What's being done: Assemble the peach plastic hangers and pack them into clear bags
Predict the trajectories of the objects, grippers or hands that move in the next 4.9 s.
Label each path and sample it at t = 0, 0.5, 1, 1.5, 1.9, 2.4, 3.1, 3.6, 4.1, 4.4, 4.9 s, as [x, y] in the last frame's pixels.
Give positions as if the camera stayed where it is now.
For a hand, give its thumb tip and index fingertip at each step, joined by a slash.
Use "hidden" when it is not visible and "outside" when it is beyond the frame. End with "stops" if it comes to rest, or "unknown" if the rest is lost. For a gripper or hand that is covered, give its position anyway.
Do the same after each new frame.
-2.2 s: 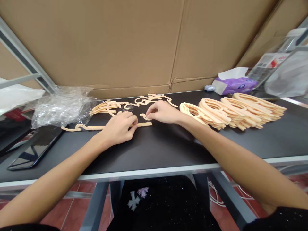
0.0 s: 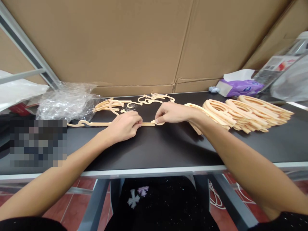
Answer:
peach plastic folding hanger: [111, 124] [110, 124] [110, 125] [109, 124] [108, 123] [107, 121] [116, 83] [88, 93] [95, 61] [139, 87] [131, 78]
small curved peach hanger end piece: [157, 123] [158, 123] [157, 122] [160, 122] [156, 120] [155, 119] [154, 102] [148, 114] [109, 141] [98, 143] [137, 116]
left hand: [138, 123]/[139, 127] [138, 123]/[139, 127] [138, 123]/[139, 126] [137, 123]/[137, 126] [136, 121]/[135, 124] [136, 119]/[136, 122] [135, 110]/[133, 110] [132, 100]/[132, 96] [124, 104]/[128, 99] [133, 121]/[140, 125] [123, 106]/[121, 103]
right hand: [158, 122]/[158, 126] [159, 123]/[159, 127] [160, 122]/[157, 125] [156, 112]/[159, 120] [158, 123]/[156, 126] [154, 122]/[152, 123] [149, 104]/[151, 111] [138, 117]/[132, 113] [152, 99]/[145, 97] [174, 90]/[171, 62] [187, 81]/[184, 87]

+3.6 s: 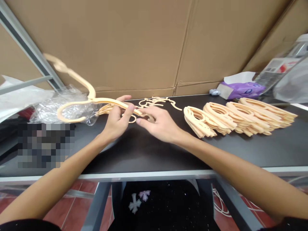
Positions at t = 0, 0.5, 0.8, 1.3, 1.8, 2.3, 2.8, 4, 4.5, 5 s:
peach plastic folding hanger: [91, 98] [98, 70] [140, 92] [133, 83] [114, 108] [115, 118] [115, 126] [117, 125] [115, 125] [105, 132]
small curved peach hanger end piece: [148, 117] [111, 144] [100, 146] [138, 120] [159, 105] [155, 117] [152, 122] [152, 127] [150, 121] [147, 124]
left hand: [133, 105]/[133, 100] [125, 108]/[129, 104] [134, 125]/[141, 129] [125, 110]/[123, 107] [144, 120]/[147, 110] [141, 120]/[142, 120] [146, 127]/[143, 128] [148, 129]/[144, 130] [145, 122]/[142, 123] [146, 125]/[141, 132]
right hand: [139, 120]/[133, 116] [153, 103]/[146, 102] [173, 94]/[170, 68] [187, 85]/[184, 91] [167, 102]/[167, 105] [157, 116]/[157, 117] [154, 123]/[155, 128] [154, 127]/[158, 130] [153, 119]/[157, 126] [151, 122]/[153, 127]

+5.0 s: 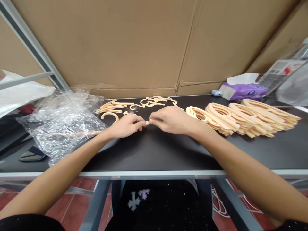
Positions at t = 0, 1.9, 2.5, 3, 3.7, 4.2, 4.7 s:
peach plastic folding hanger: [106, 130] [127, 85] [128, 83] [133, 83] [103, 107] [126, 154] [103, 154]
small curved peach hanger end piece: [149, 123] [163, 99] [166, 100] [175, 103] [165, 101] [157, 110] [150, 128]
clear plastic bag: [62, 132] [34, 63] [71, 105] stops
left hand: [147, 123]/[143, 131] [9, 107]/[1, 82] [81, 104]/[82, 95] [136, 110]/[142, 107] [151, 127]/[167, 116] [146, 116]/[144, 111] [133, 131]/[134, 134]
right hand: [152, 121]/[155, 126] [164, 99]/[170, 111] [167, 99]/[172, 110] [171, 96]/[177, 106] [159, 104]/[165, 111] [154, 114]/[162, 119] [151, 134]/[157, 138]

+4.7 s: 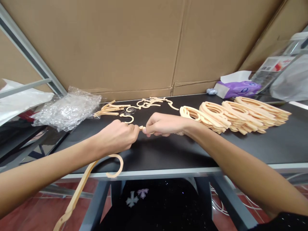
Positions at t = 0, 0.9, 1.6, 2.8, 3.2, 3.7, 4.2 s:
peach plastic folding hanger: [99, 156] [85, 157] [82, 160] [82, 161] [81, 161] [85, 161] [85, 161]
small curved peach hanger end piece: [144, 129] [142, 126] [141, 133] [143, 134] [145, 132] [145, 136] [145, 137]
left hand: [128, 132]/[129, 136] [136, 131]/[130, 138] [135, 134]/[129, 141] [133, 137]/[128, 145] [137, 139]/[131, 147] [134, 139]/[129, 147] [134, 140]/[130, 147]
right hand: [145, 135]/[151, 139] [146, 126]/[151, 133] [145, 132]/[150, 137] [145, 137]/[151, 142] [146, 132]/[152, 138] [147, 138]/[157, 142] [147, 140]/[155, 143]

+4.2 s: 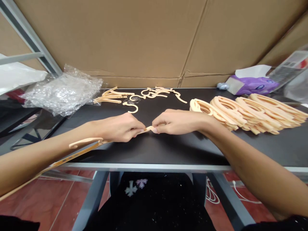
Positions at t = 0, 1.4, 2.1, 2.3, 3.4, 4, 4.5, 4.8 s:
peach plastic folding hanger: [84, 150] [81, 142] [95, 123] [110, 125] [133, 44] [133, 125] [137, 132] [131, 126]
small curved peach hanger end piece: [151, 128] [146, 121] [156, 69] [134, 99] [164, 57] [151, 102] [152, 110] [151, 109]
left hand: [139, 131]/[134, 138] [139, 126]/[133, 132] [146, 105]/[137, 115] [153, 110]/[144, 120] [102, 100]/[101, 85] [128, 102]/[125, 89] [131, 112]/[128, 107] [124, 100]/[118, 100]
right hand: [153, 131]/[162, 136] [151, 119]/[153, 124] [148, 95]/[145, 76] [143, 102]/[133, 91] [164, 75]/[163, 76] [153, 91]/[151, 97] [154, 99]/[153, 102] [156, 101]/[155, 105]

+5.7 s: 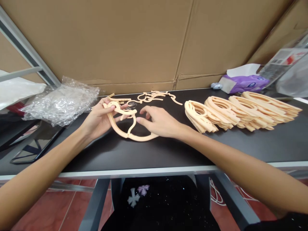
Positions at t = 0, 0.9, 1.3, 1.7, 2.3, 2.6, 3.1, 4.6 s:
peach plastic folding hanger: [128, 133] [120, 137] [117, 141] [122, 145] [125, 143] [123, 146] [165, 154] [184, 143]
small curved peach hanger end piece: hidden hidden [137, 136] [136, 141] [135, 142] [134, 145] [173, 162] [179, 152]
left hand: [118, 108]/[109, 104] [112, 110]/[108, 106] [119, 111]/[114, 106] [126, 112]/[130, 111] [128, 116]/[129, 122] [129, 118]/[129, 124] [130, 120]/[130, 125] [132, 126]/[134, 127]
right hand: [137, 119]/[140, 117] [138, 128]/[137, 129] [140, 141]/[135, 127] [141, 145]/[130, 122] [136, 151]/[127, 129] [135, 153]/[126, 133] [174, 172]/[165, 144] [184, 114]/[180, 102]

